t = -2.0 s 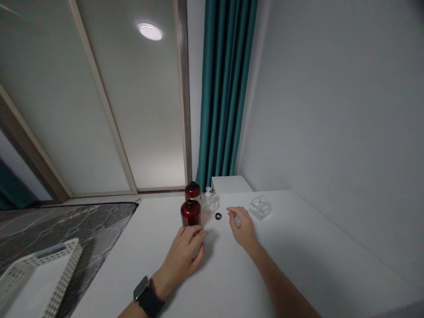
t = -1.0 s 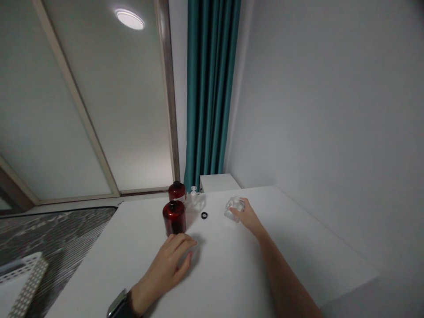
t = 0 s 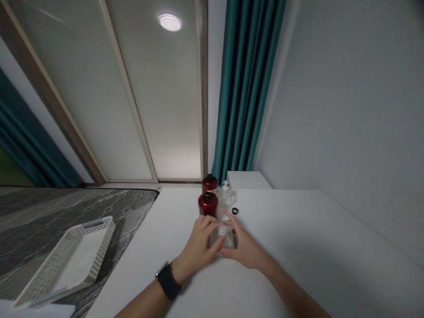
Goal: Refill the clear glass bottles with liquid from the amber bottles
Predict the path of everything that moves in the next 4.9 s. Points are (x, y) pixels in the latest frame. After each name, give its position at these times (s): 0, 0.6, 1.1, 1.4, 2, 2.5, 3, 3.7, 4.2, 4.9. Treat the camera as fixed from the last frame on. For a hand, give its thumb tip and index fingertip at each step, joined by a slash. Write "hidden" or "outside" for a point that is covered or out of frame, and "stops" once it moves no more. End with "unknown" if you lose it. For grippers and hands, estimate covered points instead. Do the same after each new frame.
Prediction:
left hand: (223, 235)/(227, 229) (224, 235)/(225, 234) (223, 234)/(226, 233) (223, 234)/(227, 231) (225, 235)/(227, 232) (225, 234)/(218, 234) (222, 253)/(220, 230) (223, 253)/(221, 233) stops
right hand: (220, 253)/(224, 211) (219, 252)/(225, 211) (221, 250)/(227, 212) (219, 249)/(228, 212) (222, 258)/(220, 223) (218, 256)/(221, 231) (227, 245)/(224, 220) (227, 239)/(225, 214) (226, 242)/(224, 214) (228, 239)/(226, 211)

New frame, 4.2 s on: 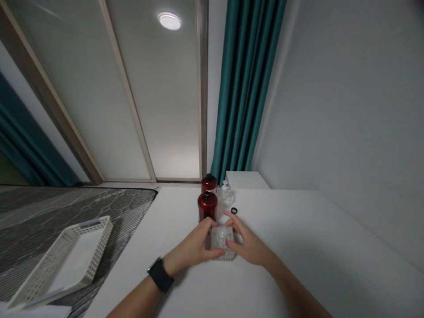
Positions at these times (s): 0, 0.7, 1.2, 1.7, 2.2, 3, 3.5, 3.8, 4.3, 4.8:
white pump dispenser head: (223, 232) (223, 231) (223, 231) (223, 230) (223, 230) (223, 230) (225, 228) (235, 218) (239, 216) (241, 217)
right hand: (225, 242)/(222, 214) (226, 238)/(225, 211) (225, 240)/(223, 212) (228, 240)/(223, 212) (226, 242)/(221, 214) (226, 240)/(222, 211) (223, 232)/(217, 220) (231, 223)/(228, 208) (237, 220)/(235, 206) (240, 216)/(237, 204)

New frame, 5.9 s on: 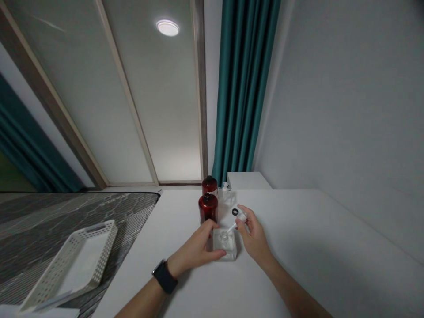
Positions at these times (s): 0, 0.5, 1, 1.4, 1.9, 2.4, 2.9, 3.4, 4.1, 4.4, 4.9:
clear square glass bottle: (225, 244) (223, 245) (224, 243) (224, 243) (224, 243) (222, 246) (223, 246) (224, 244) (223, 234) (223, 235) (228, 226)
white pump dispenser head: (241, 217) (243, 215) (258, 208) (262, 211) stops
amber bottle without a cap: (208, 208) (208, 208) (208, 208) (208, 208) (208, 208) (208, 208) (207, 211) (209, 210) (203, 224) stops
left hand: (223, 253)/(220, 233) (223, 252)/(221, 233) (221, 252)/(220, 233) (220, 252)/(220, 234) (222, 253)/(220, 235) (207, 228)/(210, 217) (203, 211)/(197, 197) (213, 215)/(209, 194) (209, 231)/(201, 204) (210, 234)/(204, 208) (213, 234)/(204, 209)
right hand: (237, 219)/(237, 207) (242, 213)/(241, 202) (257, 206)/(256, 207) (260, 210)/(262, 211) (262, 209)/(266, 206) (233, 224)/(231, 211) (225, 260)/(221, 224) (226, 259)/(222, 234) (222, 250)/(225, 221) (221, 247)/(225, 225) (221, 240)/(228, 214)

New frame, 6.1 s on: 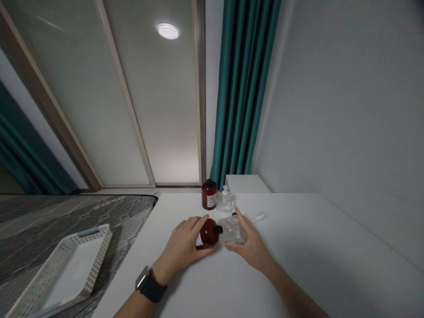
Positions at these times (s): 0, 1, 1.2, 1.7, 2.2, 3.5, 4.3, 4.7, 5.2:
left hand: (212, 248)/(210, 217) (209, 236)/(205, 214) (211, 235)/(205, 213) (212, 234)/(205, 215) (210, 240)/(203, 211) (212, 245)/(209, 214) (213, 246)/(209, 217) stops
right hand: (227, 243)/(235, 206) (226, 239)/(232, 218) (224, 240)/(231, 219) (220, 247)/(231, 214) (224, 243)/(236, 207) (227, 241)/(233, 207) (228, 244)/(231, 213) stops

